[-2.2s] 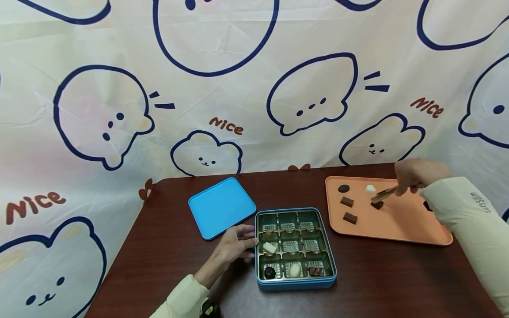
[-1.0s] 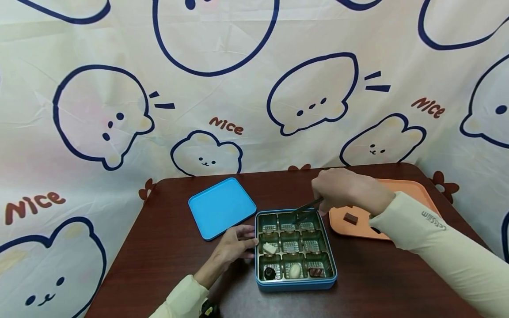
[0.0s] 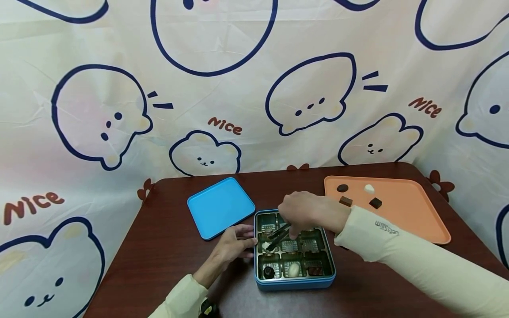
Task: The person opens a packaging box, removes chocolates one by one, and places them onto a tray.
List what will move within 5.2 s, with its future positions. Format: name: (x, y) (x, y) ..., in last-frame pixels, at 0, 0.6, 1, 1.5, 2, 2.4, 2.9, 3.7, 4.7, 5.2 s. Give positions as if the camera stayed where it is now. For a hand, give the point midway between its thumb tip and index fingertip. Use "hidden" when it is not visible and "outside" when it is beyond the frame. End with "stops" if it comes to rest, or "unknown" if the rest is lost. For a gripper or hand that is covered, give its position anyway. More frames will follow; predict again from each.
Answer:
metal tongs: (278, 236) (276, 238) (275, 240) (275, 240) (275, 239) (275, 232) (285, 214) (324, 187) (369, 195) (381, 203)
white rectangular chocolate: (267, 247) (267, 247) (267, 247) (267, 246) (267, 245) (266, 238) (275, 220) (314, 193) (357, 200) (371, 211)
right hand: (289, 234) (283, 236) (281, 238) (280, 236) (282, 234) (284, 228) (295, 214) (336, 192) (378, 198) (390, 203)

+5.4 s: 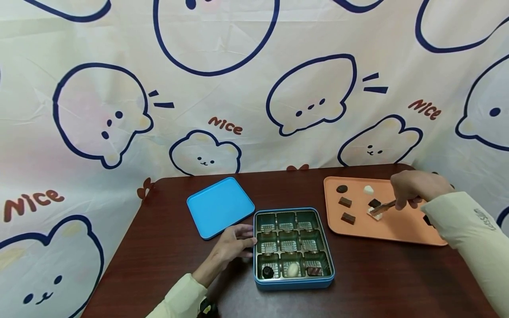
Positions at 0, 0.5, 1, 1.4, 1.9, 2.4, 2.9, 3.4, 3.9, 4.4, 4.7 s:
metal tongs: (382, 206) (386, 209) (371, 199) (340, 212) (324, 233) (324, 253) (321, 258) (319, 262) (319, 261) (322, 254) (327, 241)
brown rectangular chocolate: (313, 270) (313, 270) (313, 270) (313, 270) (313, 270) (313, 270) (313, 270) (313, 270) (312, 269) (313, 264) (314, 250)

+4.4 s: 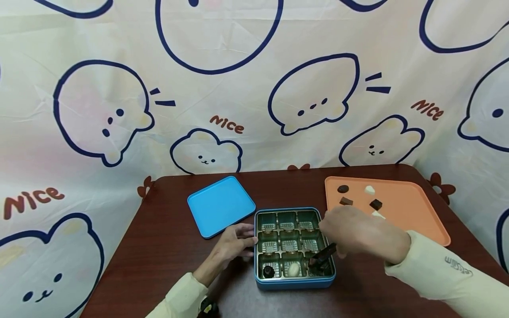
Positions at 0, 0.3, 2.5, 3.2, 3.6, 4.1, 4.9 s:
metal tongs: (324, 254) (330, 241) hidden hidden hidden hidden (313, 227)
brown rectangular chocolate: (315, 264) (317, 250) hidden hidden (397, 193) stops
right hand: (336, 249) (343, 241) unknown

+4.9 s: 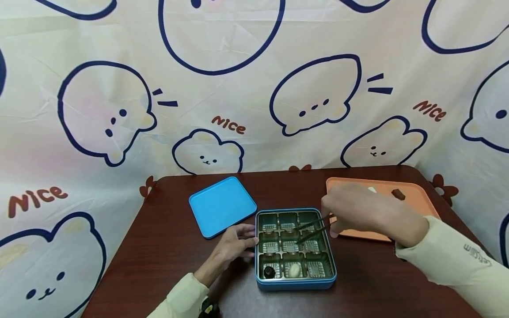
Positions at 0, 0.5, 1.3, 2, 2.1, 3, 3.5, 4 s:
metal tongs: (314, 228) (309, 253) (305, 264) (303, 265) (303, 265) (307, 243) (326, 207) (358, 188)
white oval chocolate: (295, 269) (295, 269) (295, 269) (293, 270) (294, 270) (293, 251) (311, 215) (342, 195)
right hand: (322, 232) (317, 250) (315, 254) (311, 246) (312, 250) (321, 239) (342, 214) (371, 196)

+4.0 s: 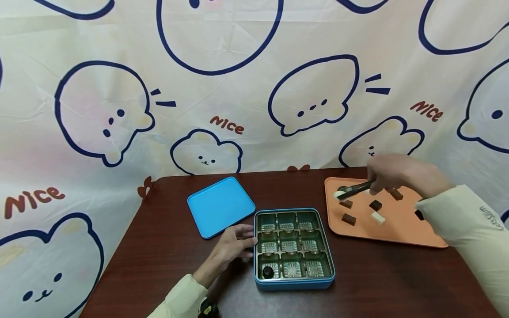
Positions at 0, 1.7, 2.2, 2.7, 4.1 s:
metal tongs: (356, 188) (411, 201) hidden hidden (282, 254)
white oval chocolate: (340, 194) (400, 205) stops
right hand: (369, 195) (422, 204) unknown

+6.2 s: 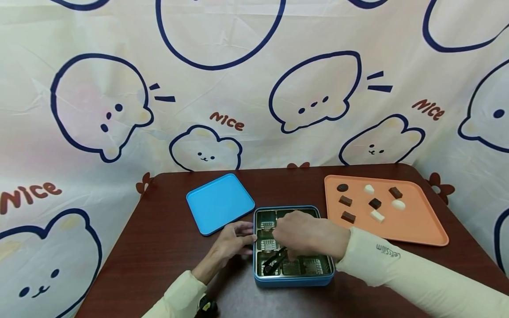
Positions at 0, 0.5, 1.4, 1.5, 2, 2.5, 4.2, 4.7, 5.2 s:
metal tongs: (277, 258) (282, 252) (296, 227) (299, 223) (314, 205) (342, 190) hidden hidden (408, 201)
dark round chocolate: (269, 269) (273, 266) (281, 240) (283, 235) (298, 215) (326, 198) hidden (402, 222) (402, 222)
right hand: (285, 255) (289, 250) (305, 228) (307, 226) (328, 211) (352, 197) unknown

